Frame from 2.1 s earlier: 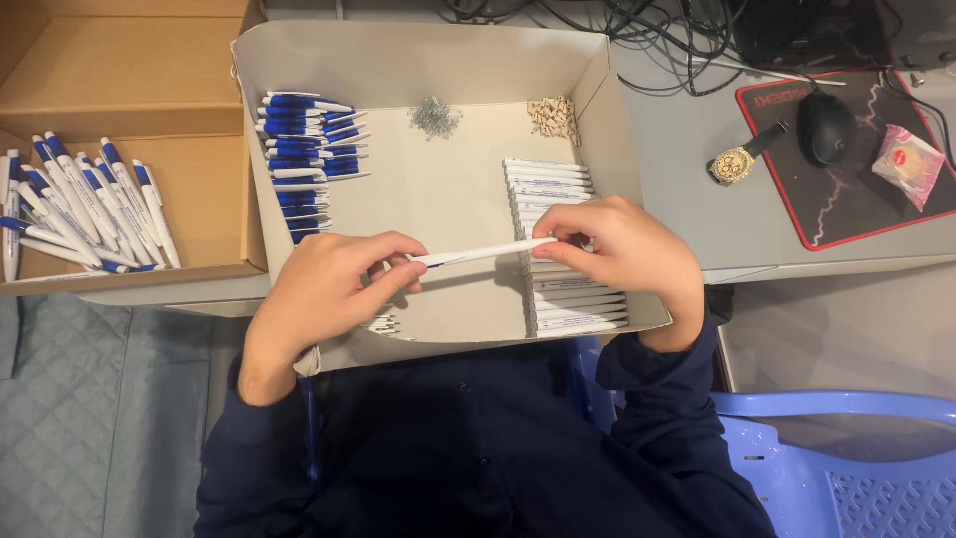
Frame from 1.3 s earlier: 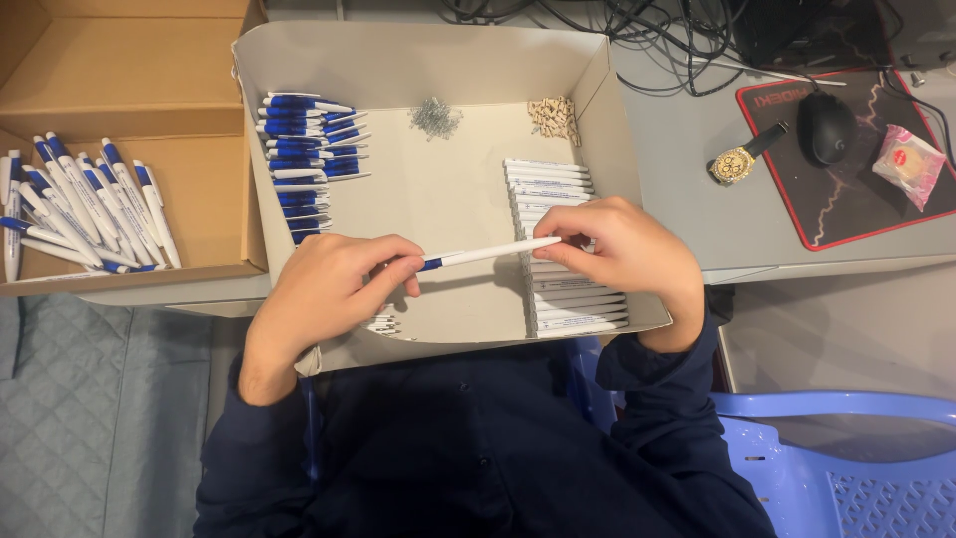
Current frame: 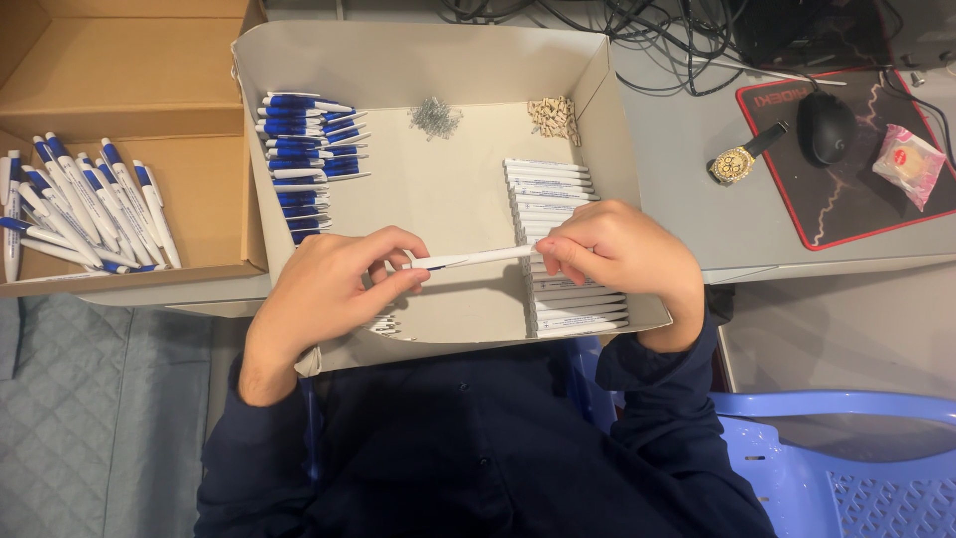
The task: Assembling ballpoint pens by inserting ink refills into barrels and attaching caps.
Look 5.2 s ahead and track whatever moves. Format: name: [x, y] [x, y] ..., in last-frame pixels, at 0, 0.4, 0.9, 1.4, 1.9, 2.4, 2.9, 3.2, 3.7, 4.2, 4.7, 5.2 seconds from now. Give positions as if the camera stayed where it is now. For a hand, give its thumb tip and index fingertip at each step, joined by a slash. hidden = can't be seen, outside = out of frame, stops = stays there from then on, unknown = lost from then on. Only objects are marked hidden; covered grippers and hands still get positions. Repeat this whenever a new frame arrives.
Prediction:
left hand: [412, 273]/[424, 261] [412, 270]/[423, 268] [413, 269]/[422, 269] [415, 267]/[419, 284] [415, 280]/[424, 255] [412, 274]/[427, 261] [414, 270]/[425, 271] [412, 267]/[424, 273] [416, 268]/[428, 274] [424, 283]/[434, 242] [417, 284]/[423, 261] [415, 281]/[422, 264]
right hand: [543, 242]/[557, 277] [544, 247]/[549, 274] [541, 252]/[540, 267] [539, 258]/[525, 258] [540, 242]/[551, 276] [544, 244]/[554, 275] [541, 252]/[551, 272] [539, 251]/[546, 269] [540, 247]/[527, 253] [544, 239]/[535, 246] [544, 235]/[556, 262] [543, 234]/[552, 260]

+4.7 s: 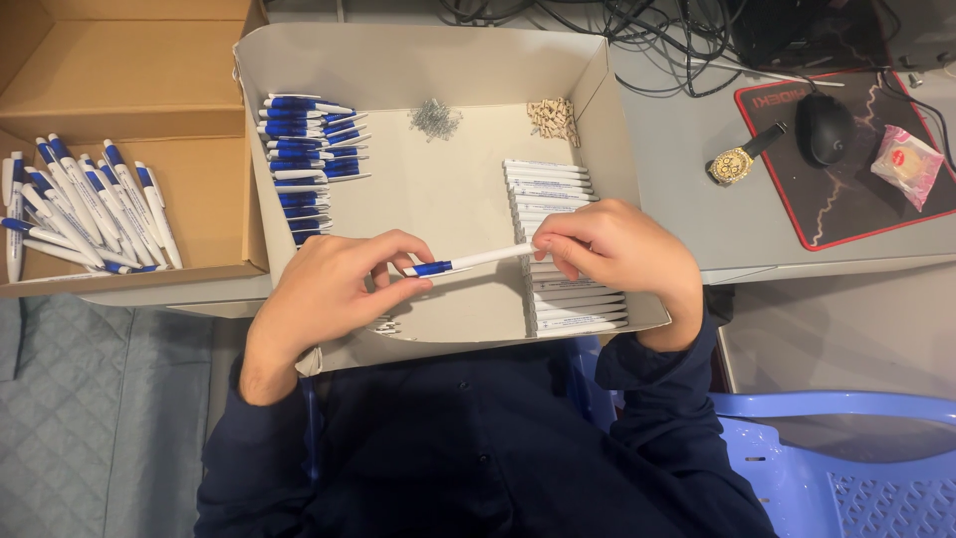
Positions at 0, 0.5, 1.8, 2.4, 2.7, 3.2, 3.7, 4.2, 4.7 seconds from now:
white printed pen barrel: [502, 254] [502, 254] [500, 256] [505, 256] [505, 253] [505, 238] stops
blue and white pen cap: [429, 269] [428, 269] [427, 271] [430, 273] [431, 267] [418, 238] [386, 179] [354, 144] [357, 172]
left hand: [416, 284]/[422, 261] [415, 282]/[422, 265] [415, 274]/[421, 280] [412, 267]/[418, 285] [412, 263]/[420, 277] [391, 238]/[405, 245] [362, 184]/[366, 188] [333, 149]/[334, 153] [348, 174]/[338, 178]
right hand: [543, 236]/[554, 262] [542, 235]/[551, 261] [541, 243]/[541, 257] [539, 252]/[536, 249] [540, 250]/[537, 246] [548, 232]/[542, 242] stops

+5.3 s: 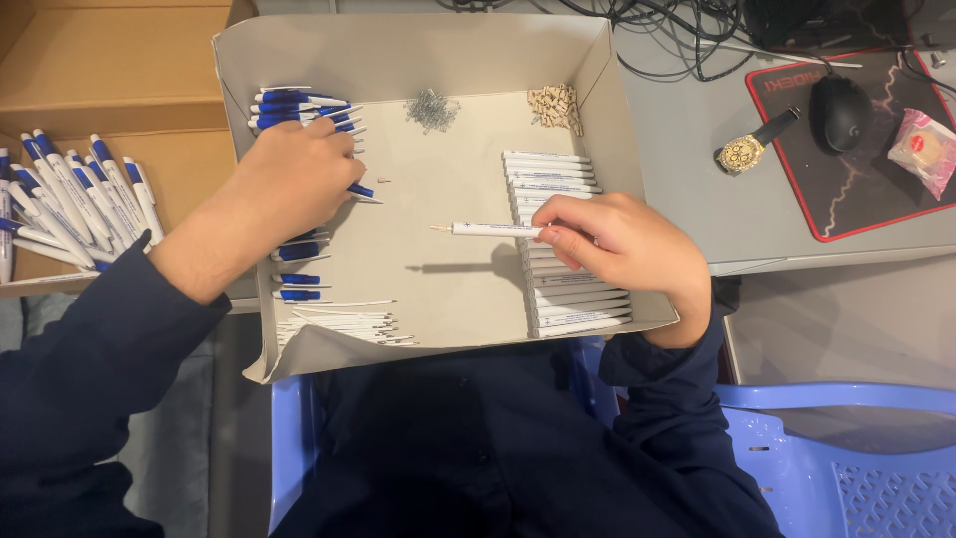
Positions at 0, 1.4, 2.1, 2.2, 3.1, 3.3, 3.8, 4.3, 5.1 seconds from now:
thin white ink refill: [444, 229] [445, 231] [444, 236] [443, 235] [448, 233] [444, 237] [425, 235] [411, 246] [400, 251]
small beige plastic pen part: [384, 181] hidden hidden [526, 88] hidden hidden hidden hidden hidden
left hand: [337, 194]/[341, 179] [371, 182]/[378, 167] [471, 97]/[477, 104] [508, 83]/[526, 80] [436, 242]/[445, 247] [429, 246]/[434, 256] [392, 236]/[387, 243] [367, 249]/[362, 246] [343, 248]/[339, 252]

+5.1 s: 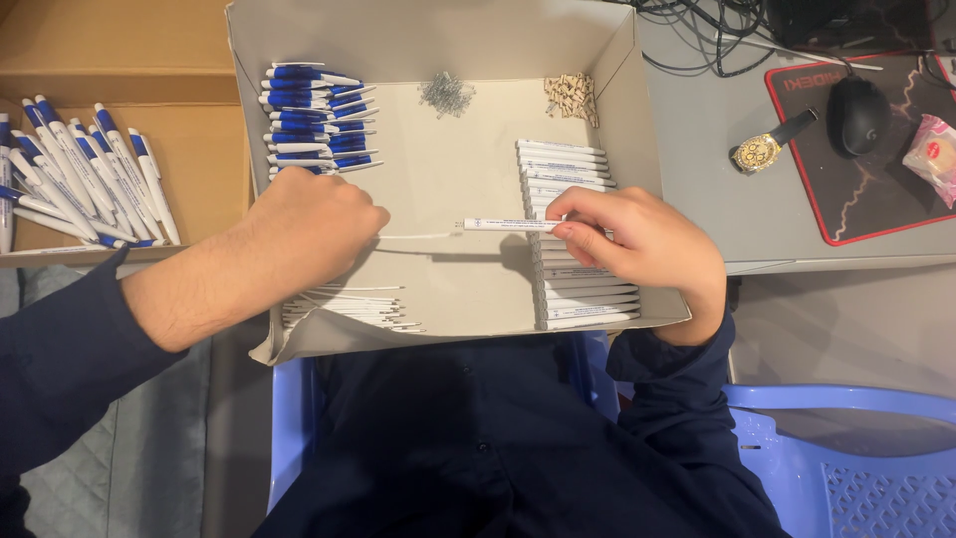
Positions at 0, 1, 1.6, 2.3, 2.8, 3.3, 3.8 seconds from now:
left hand: [353, 230]/[348, 235] [297, 257]/[297, 268] [416, 165]/[410, 175] [549, 52]/[527, 65] [443, 243]/[434, 227] [428, 206]/[412, 203] [426, 78]/[406, 76]

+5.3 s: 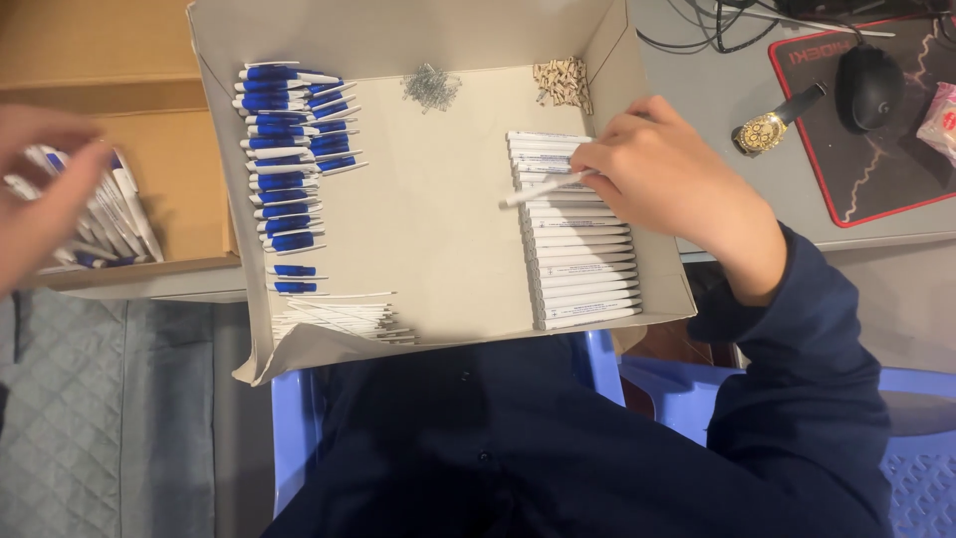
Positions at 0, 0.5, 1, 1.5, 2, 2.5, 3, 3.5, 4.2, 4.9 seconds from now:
white ballpoint pen with blue cap: hidden hidden hidden hidden hidden [71, 218] [44, 152] [382, 151] [451, 178] [493, 235]
right hand: [589, 171]/[585, 174] [610, 173]/[611, 189] [606, 180]/[586, 199] [602, 181]/[598, 204] [597, 161]/[580, 167] [606, 153]/[581, 155] [617, 149]/[581, 145] [524, 196]/[498, 127] [548, 165]/[546, 191] [545, 220]/[523, 220]

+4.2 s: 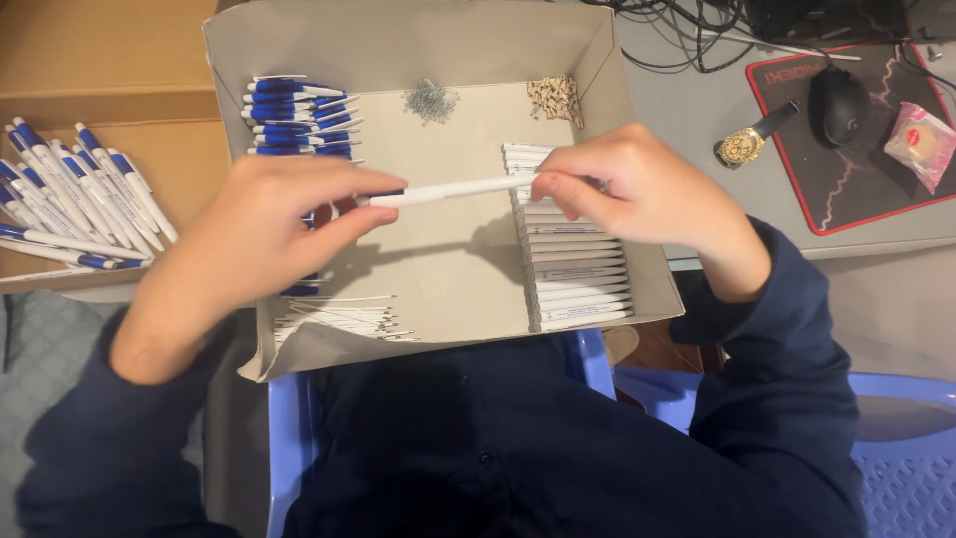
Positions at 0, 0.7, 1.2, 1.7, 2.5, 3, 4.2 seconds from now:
white ballpoint pen with blue cap: [453, 190] [491, 245] [478, 238] [475, 224] [478, 231] stops
left hand: [390, 217]/[401, 192] [395, 239]/[409, 244] [425, 279]/[434, 241] [407, 243]/[424, 227] [409, 250]/[427, 231] [409, 250]/[432, 238] [406, 246]/[429, 248]
right hand: [543, 178]/[541, 202] [541, 230]/[520, 230] [539, 214]/[547, 242] [551, 215]/[540, 228] [548, 211]/[562, 246] [551, 212]/[574, 245] [550, 221]/[556, 240]

